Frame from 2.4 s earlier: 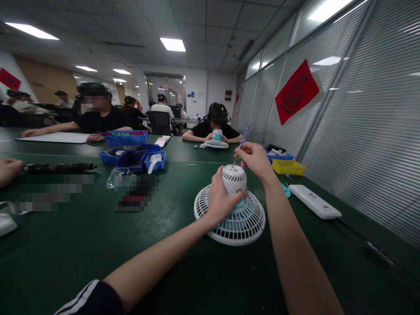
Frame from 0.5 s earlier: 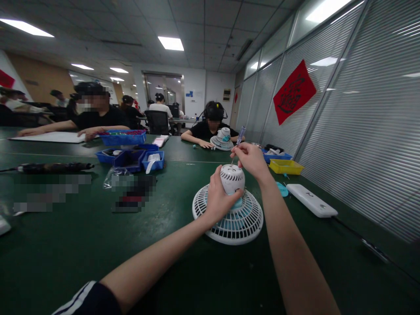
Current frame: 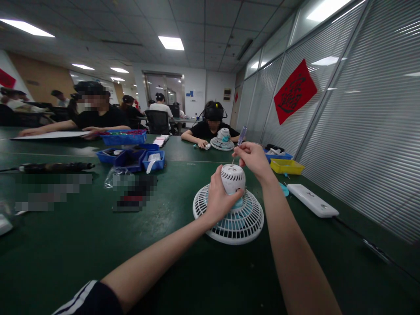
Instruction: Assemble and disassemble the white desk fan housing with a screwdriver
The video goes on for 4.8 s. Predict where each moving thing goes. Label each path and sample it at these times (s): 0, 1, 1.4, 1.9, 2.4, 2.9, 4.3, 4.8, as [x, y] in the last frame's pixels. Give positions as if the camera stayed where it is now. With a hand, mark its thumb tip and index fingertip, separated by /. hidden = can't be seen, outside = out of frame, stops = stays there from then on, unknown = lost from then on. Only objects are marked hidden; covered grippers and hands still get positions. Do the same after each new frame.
purple-handled screwdriver: [240, 143] [250, 145] [268, 134] [264, 140] [264, 137] [243, 153] [242, 159] [243, 217]
light blue round cap: [238, 204] [238, 204] [238, 204] [238, 204] [222, 160] [224, 161] [231, 167] [234, 167]
left hand: [239, 190]/[222, 166] [239, 190]/[221, 166] [240, 190]/[221, 165] [228, 174]/[224, 180] [223, 159]/[217, 168] [217, 154]/[211, 167] [217, 173]/[226, 168] [188, 188]/[198, 176]
right hand: [233, 148]/[234, 153] [245, 148]/[244, 152] [260, 138]/[259, 140] [256, 140]/[254, 142] [249, 136]/[250, 142] [226, 160]/[239, 154] [233, 167]/[239, 163] [231, 210]/[235, 216]

